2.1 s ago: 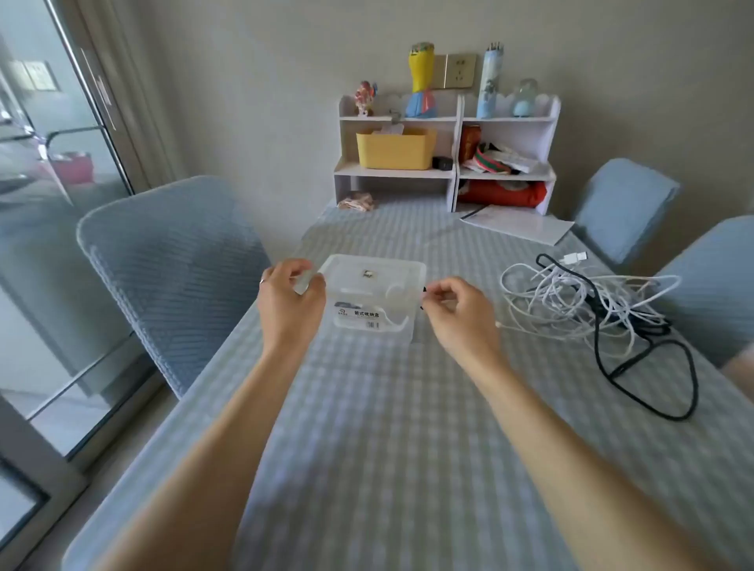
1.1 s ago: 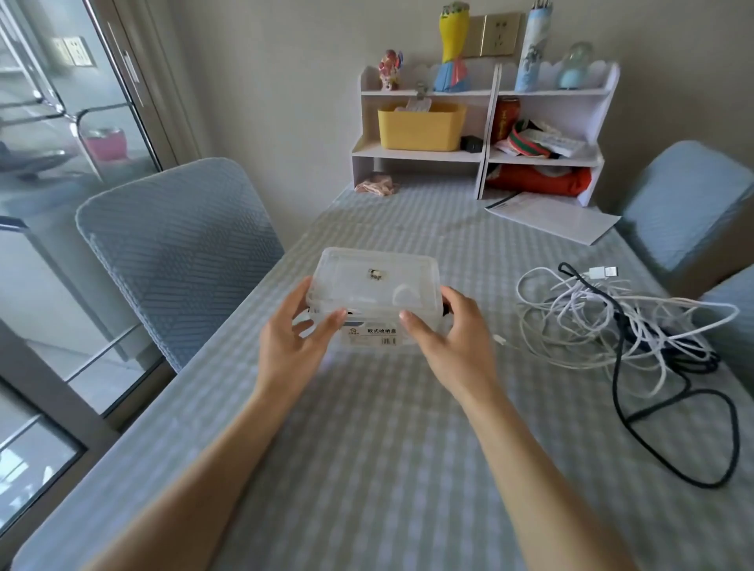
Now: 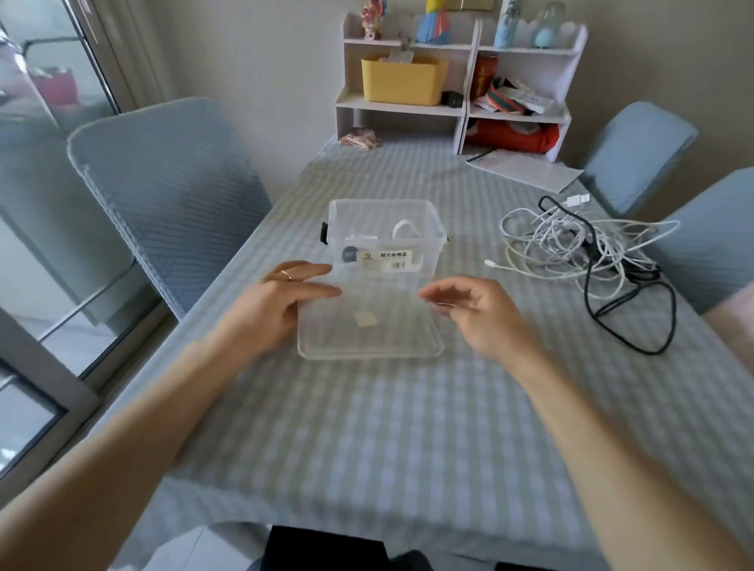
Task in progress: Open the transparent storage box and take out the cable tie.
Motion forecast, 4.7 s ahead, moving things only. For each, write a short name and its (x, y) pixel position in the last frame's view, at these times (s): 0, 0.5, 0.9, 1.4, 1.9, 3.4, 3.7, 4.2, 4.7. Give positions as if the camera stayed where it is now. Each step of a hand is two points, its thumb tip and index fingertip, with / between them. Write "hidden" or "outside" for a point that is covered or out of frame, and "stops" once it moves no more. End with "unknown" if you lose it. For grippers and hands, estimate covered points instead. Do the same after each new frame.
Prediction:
transparent storage box: (384, 241) (384, 241) (389, 213) (383, 237) (369, 248) (372, 216) (363, 215) (360, 229) (360, 229)
transparent box lid: (369, 320) (363, 333) (363, 333) (363, 333) (363, 333) (363, 333) (363, 333) (373, 328) (350, 325)
black cable tie: (350, 253) (350, 253) (360, 235) (359, 272) (326, 283) (334, 292) (334, 292) (334, 292) (322, 294)
white cable tie: hidden hidden hidden (343, 337) (343, 337) (343, 337) (343, 337) (343, 337) (314, 320)
long white cable tie: hidden hidden (408, 231) (401, 267) (380, 284) (381, 306) (381, 306) (381, 306) (360, 304)
left hand: (299, 307)/(333, 291) (317, 222)/(316, 240) (338, 225)/(330, 220) (323, 260)/(312, 243) (298, 272)/(284, 267) (309, 211)/(295, 201) (315, 216)/(294, 188) (361, 372)/(359, 283) (343, 315)/(339, 291)
right hand: (449, 313)/(423, 295) (446, 286)/(437, 284) (452, 244)/(448, 255) (427, 269)/(429, 265) (419, 289)/(420, 255) (428, 243)/(427, 254) (413, 227)/(413, 241) (399, 319)/(407, 273) (378, 346)/(384, 276)

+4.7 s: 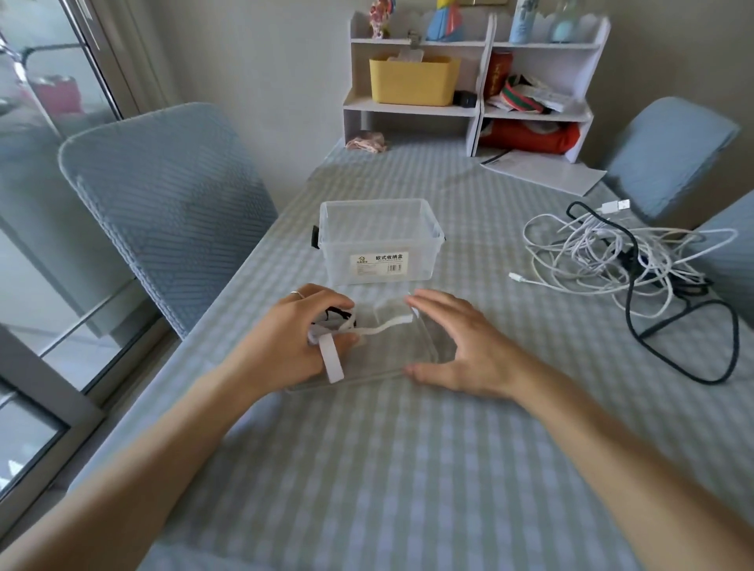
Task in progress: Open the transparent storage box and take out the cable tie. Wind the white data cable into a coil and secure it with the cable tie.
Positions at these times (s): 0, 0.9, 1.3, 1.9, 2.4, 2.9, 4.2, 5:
transparent box lid: (368, 347) (365, 333) (383, 331) stops
white data cable: (563, 268) (563, 268) (563, 268) (563, 268) (563, 268) (563, 268) (600, 260) (532, 202)
black cable: (660, 292) (660, 292) (660, 292) (660, 292) (652, 302) (664, 318) outside hidden
tangle of white cables: (609, 253) (609, 253) (609, 253) (609, 253) (609, 253) (609, 253) (665, 249) (626, 250)
black cable tie: (337, 316) (332, 307) (336, 304) (341, 298) stops
white cable tie: (330, 351) (335, 349) (355, 325) (341, 340) stops
long white cable tie: (379, 326) (375, 316) (394, 309) (400, 303) stops
left hand: (361, 340)/(355, 310) (363, 374)/(343, 292) (389, 320)/(389, 304) (555, 305)/(570, 285) (574, 344)/(612, 308) (557, 359)/(574, 356) (624, 246)/(580, 270) (497, 70)/(479, 67)
right hand: (400, 374)/(404, 292) (404, 364)/(410, 280) (461, 322)/(459, 294) (653, 311)/(649, 305) (641, 338)/(640, 336) (641, 348)/(634, 350) (636, 298)/(648, 265) (618, 189)/(609, 218)

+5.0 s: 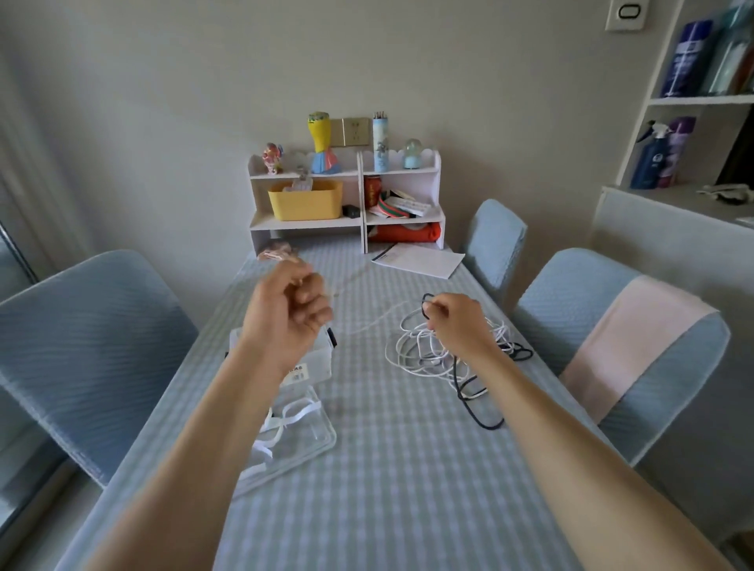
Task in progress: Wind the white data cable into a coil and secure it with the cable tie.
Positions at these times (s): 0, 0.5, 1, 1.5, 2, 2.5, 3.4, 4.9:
white data cable: (377, 320) (400, 298) (404, 336) (381, 333) (350, 252) (364, 313) (402, 375) (373, 374)
left hand: (315, 271)/(298, 281) (399, 288)/(409, 275) (402, 328)/(396, 324) (337, 307)/(329, 328) (320, 306)/(327, 337) (360, 304)/(363, 312) (415, 392)/(417, 394) (387, 381)/(384, 407)
right hand: (429, 303)/(430, 321) (406, 303)/(407, 320) (418, 328)/(417, 339) (449, 358)/(454, 375) (412, 281)/(401, 296) (381, 350)/(388, 370) (419, 375)/(431, 386) (414, 396)/(408, 387)

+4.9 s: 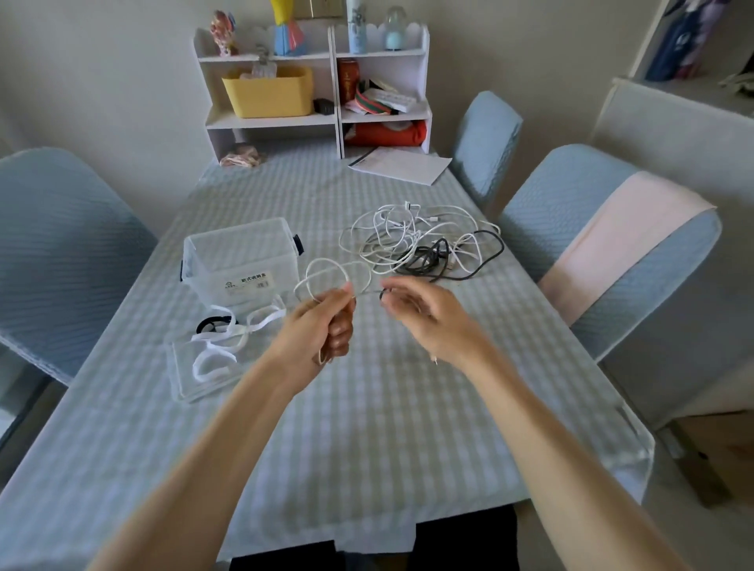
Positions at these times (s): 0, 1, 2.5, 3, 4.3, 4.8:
white data cable: (344, 280) (394, 376) (404, 365) (396, 357) (403, 306) (364, 327)
left hand: (354, 285)/(349, 310) (342, 377)/(338, 377) (296, 319)/(328, 266) (310, 308)/(322, 293) (330, 318)/(322, 338) (334, 317)/(338, 340)
right hand: (384, 300)/(379, 292) (432, 361)/(437, 354) (359, 324)/(358, 324) (357, 330)/(359, 331) (385, 300)/(386, 283) (352, 332)/(346, 325)

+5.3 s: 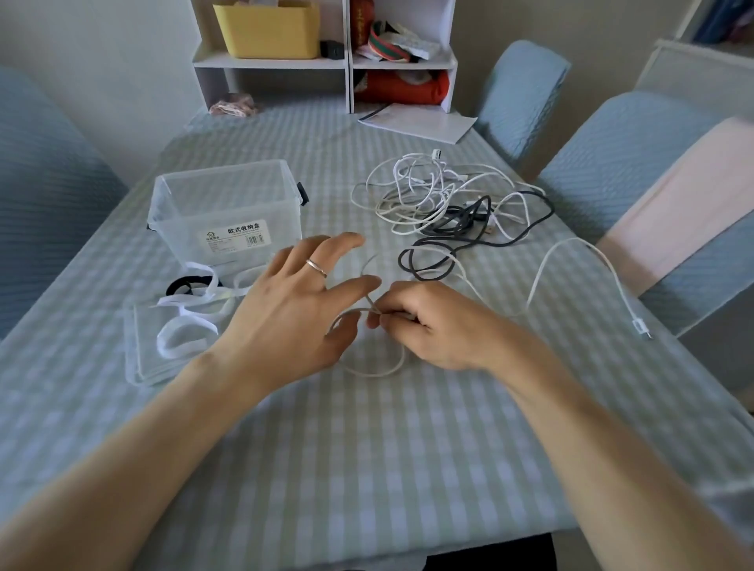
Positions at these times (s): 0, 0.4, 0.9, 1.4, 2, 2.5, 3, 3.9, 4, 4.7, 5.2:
white data cable: (395, 312) (385, 274) (404, 272) (569, 341) outside outside (463, 310) (354, 304) (355, 305) (351, 313) (335, 278)
left hand: (347, 311)/(366, 284) (363, 273)/(345, 280) (382, 255)/(393, 271) (526, 278)/(534, 303) outside outside (397, 261)/(400, 287) (338, 266)/(338, 290) (338, 270)/(341, 293) (328, 257)/(341, 265) (274, 230)/(276, 263)
right hand: (383, 314)/(366, 325) (405, 274)/(391, 281) (423, 249)/(415, 263) (597, 270)/(587, 294) outside outside (499, 286)/(492, 297) (372, 254)/(375, 288) (375, 254)/(377, 291) (351, 282)/(375, 316) (394, 300)/(397, 314)

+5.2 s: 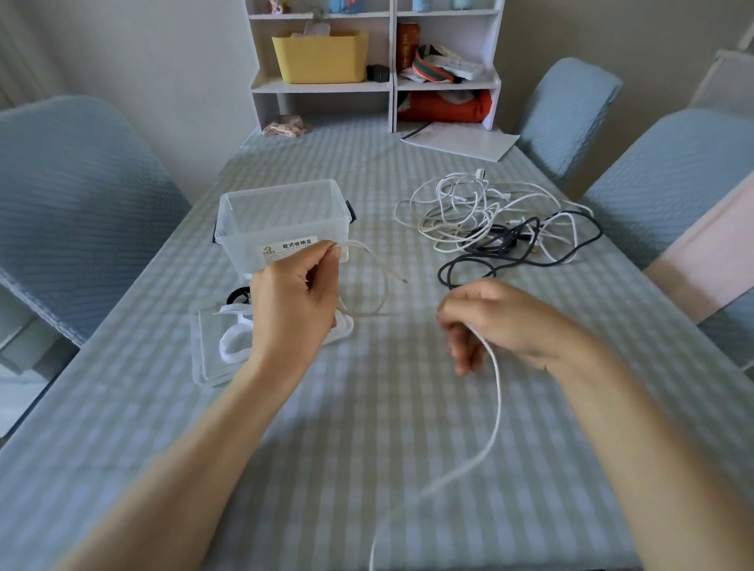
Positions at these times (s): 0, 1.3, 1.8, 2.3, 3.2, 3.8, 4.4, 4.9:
white data cable: (383, 294) (388, 308) (406, 300) (370, 317) (381, 306) (416, 305) (377, 301) (353, 306)
left hand: (329, 248)/(328, 278) (327, 253)/(332, 263) (373, 279)/(383, 306) (362, 271)/(371, 288) (344, 257)/(352, 261) (408, 298)/(426, 323) (319, 242)/(347, 267) (287, 239)/(317, 233)
right hand: (438, 318)/(442, 332) (426, 289)/(436, 307) (430, 267)/(406, 278) (378, 320)/(368, 322) (431, 291)/(424, 301) (437, 274)/(435, 275) (390, 324)/(374, 322) (383, 328)/(389, 355)

